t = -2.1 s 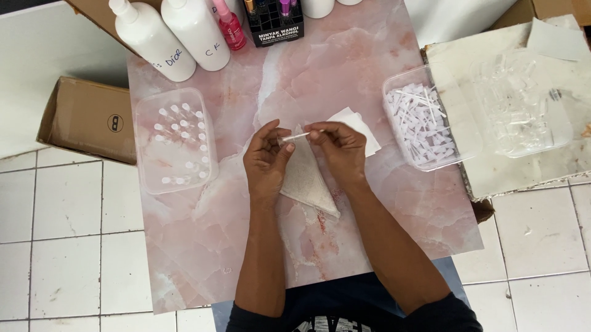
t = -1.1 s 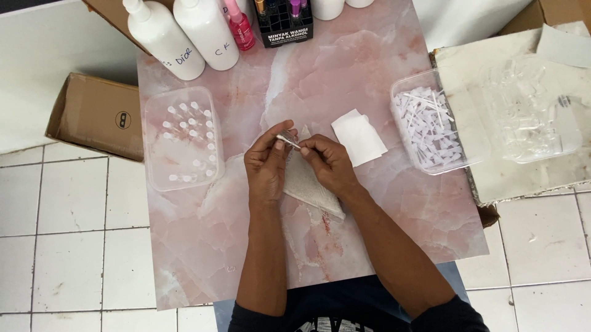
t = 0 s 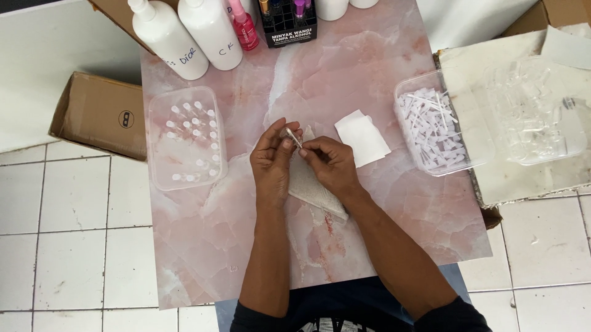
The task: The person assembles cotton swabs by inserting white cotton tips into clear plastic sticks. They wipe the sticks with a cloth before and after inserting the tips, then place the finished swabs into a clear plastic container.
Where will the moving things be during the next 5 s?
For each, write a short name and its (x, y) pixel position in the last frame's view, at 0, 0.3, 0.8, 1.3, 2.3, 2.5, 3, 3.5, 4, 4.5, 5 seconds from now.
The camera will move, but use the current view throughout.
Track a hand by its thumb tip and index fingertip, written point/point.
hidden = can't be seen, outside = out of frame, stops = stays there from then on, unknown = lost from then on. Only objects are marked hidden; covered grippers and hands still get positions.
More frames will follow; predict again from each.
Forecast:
white cotton swab: (296, 140) (300, 140) (309, 138) (315, 135) (309, 135) (306, 134) (306, 142) (301, 141) (307, 138) (315, 138) (314, 142)
small clear tube: (290, 133) (289, 136) (284, 139) (285, 137) (291, 139) (291, 138) (291, 140) (287, 139) (291, 140) (300, 146) (300, 145)
left hand: (293, 139)/(285, 119) (301, 142)/(290, 124) (295, 140)/(283, 130) (289, 138)/(283, 127) (303, 141)/(294, 130) (302, 142)/(292, 128) (299, 143)/(289, 128) (294, 141)/(288, 124) (296, 140)/(292, 132) (309, 149)/(307, 132) (308, 146)/(308, 133)
right hand: (301, 149)/(299, 151) (310, 142)/(303, 143) (318, 138)/(315, 137) (324, 131)/(319, 131) (323, 133)/(320, 128) (322, 133)/(316, 127) (319, 137)/(310, 139) (311, 143)/(305, 142) (319, 134)/(315, 134) (319, 135)/(320, 129) (315, 138)/(313, 138)

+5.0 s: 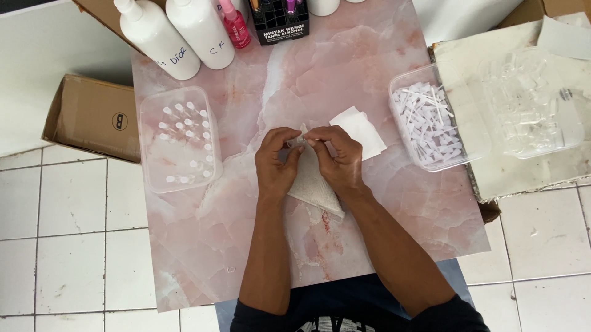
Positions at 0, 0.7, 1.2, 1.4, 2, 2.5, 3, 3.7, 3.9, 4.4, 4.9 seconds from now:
white cotton swab: (307, 140) (333, 118) (313, 139) (317, 134) (311, 134) (308, 133) (307, 138) (318, 127) (316, 131) (309, 135) (312, 129)
right hand: (308, 136)/(307, 136) (332, 120)/(326, 112) (308, 139)/(310, 129) (315, 133)/(315, 125) (319, 131)/(311, 125) (322, 124)/(314, 130) (316, 130)/(308, 131) (336, 119)/(328, 122) (327, 125)/(319, 127) (317, 129)/(310, 130) (325, 125)/(322, 123)

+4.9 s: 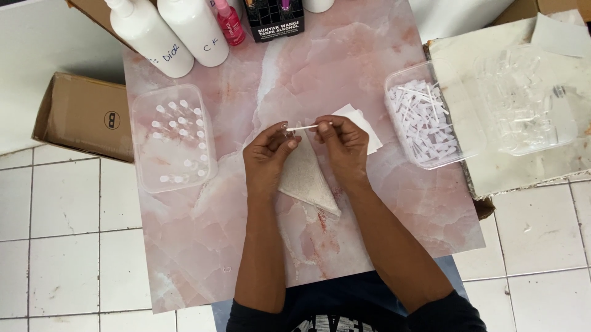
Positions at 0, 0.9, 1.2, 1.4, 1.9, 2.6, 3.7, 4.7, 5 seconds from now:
white cotton swab: (307, 126) (319, 119) stops
small clear tube: (288, 134) (264, 130) (268, 129) (297, 140) (294, 146) (286, 139) (253, 140) (269, 151) hidden
beige wiping cloth: (305, 179) (299, 178) (297, 165) (305, 134) (311, 155) (305, 160) (301, 156) (296, 133) (297, 137)
left hand: (296, 141)/(287, 124) (275, 132)/(263, 122) (278, 133)/(266, 120) (309, 145)/(299, 129) (302, 145)/(303, 132) (289, 140)/(284, 130) (262, 137)/(256, 132) (276, 147)/(268, 140) (268, 160)/(252, 145)
right hand: (321, 122)/(318, 121) (286, 166)/(292, 155) (295, 146)/(294, 143) (310, 133)/(300, 124) (300, 144)/(296, 136) (296, 148)/(293, 138) (304, 145)/(301, 141) (298, 162)/(299, 149) (308, 174)/(309, 160)

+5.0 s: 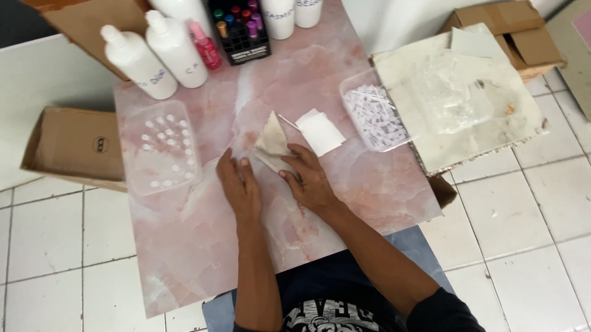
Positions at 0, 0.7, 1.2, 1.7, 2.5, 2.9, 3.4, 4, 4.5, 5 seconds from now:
beige wiping cloth: (272, 144) (288, 128) stops
small white tube tip: hidden hidden hidden hidden (296, 119) (266, 134) (272, 130) (260, 144) (257, 151) (256, 150)
left hand: (246, 160)/(231, 150) (374, 109)/(374, 109) (364, 120)/(365, 118) (367, 111)/(371, 113) (299, 122)/(291, 115) (262, 163)/(239, 147) (266, 156)/(259, 146) (268, 155)/(260, 147) (266, 154)/(258, 146) (264, 153)/(258, 147)
right hand: (282, 169)/(281, 157) (387, 115)/(381, 111) (377, 121)/(375, 122) (378, 113)/(372, 111) (295, 120)/(294, 111) (266, 135)/(260, 128) (274, 129)/(267, 122) (260, 143)/(258, 136) (260, 146)/(253, 143) (258, 148)/(252, 145)

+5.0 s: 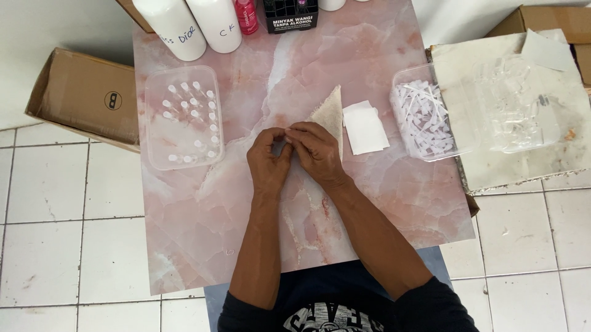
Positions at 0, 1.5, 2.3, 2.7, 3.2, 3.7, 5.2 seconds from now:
small clear tube: (285, 139) (285, 138) (285, 135) (292, 135) (286, 133) (286, 134) (176, 129)
beige wiping cloth: (329, 115) (329, 115) (294, 129) (302, 148) (299, 156) (295, 125) (319, 128)
small white tube tip: (287, 136) (287, 134) hidden hidden (288, 131) (288, 133) (181, 127)
left hand: (292, 140)/(288, 132) (289, 142)/(285, 126) (290, 140)/(279, 121) (295, 139)/(289, 125) (289, 135)/(283, 127) (290, 136)/(281, 125) (172, 128)/(169, 120)
right hand: (290, 134)/(284, 130) (295, 136)/(285, 131) (298, 139)/(291, 126) (304, 133)/(298, 122) (293, 143)/(286, 125) (306, 133)/(303, 124) (186, 133)/(184, 131)

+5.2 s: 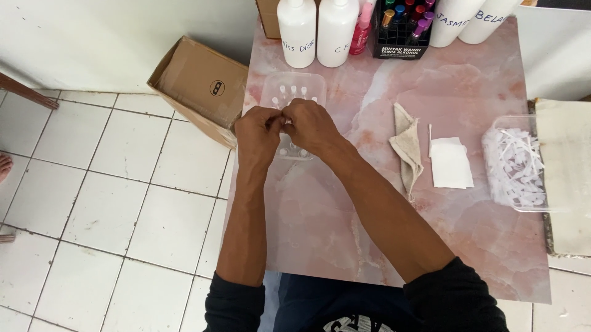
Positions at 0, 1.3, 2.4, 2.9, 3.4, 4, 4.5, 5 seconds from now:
left hand: (280, 119)/(281, 112) (280, 124)/(284, 119) (282, 126)/(283, 118) (279, 117)/(284, 108) (282, 113)/(286, 103) (406, 135)/(415, 126) (569, 169)/(585, 166) outside
right hand: (287, 127)/(285, 125) (298, 121)/(293, 123) (295, 105)/(284, 106) (299, 106)/(286, 102) (298, 105)/(288, 101) (423, 140)/(421, 131) outside outside

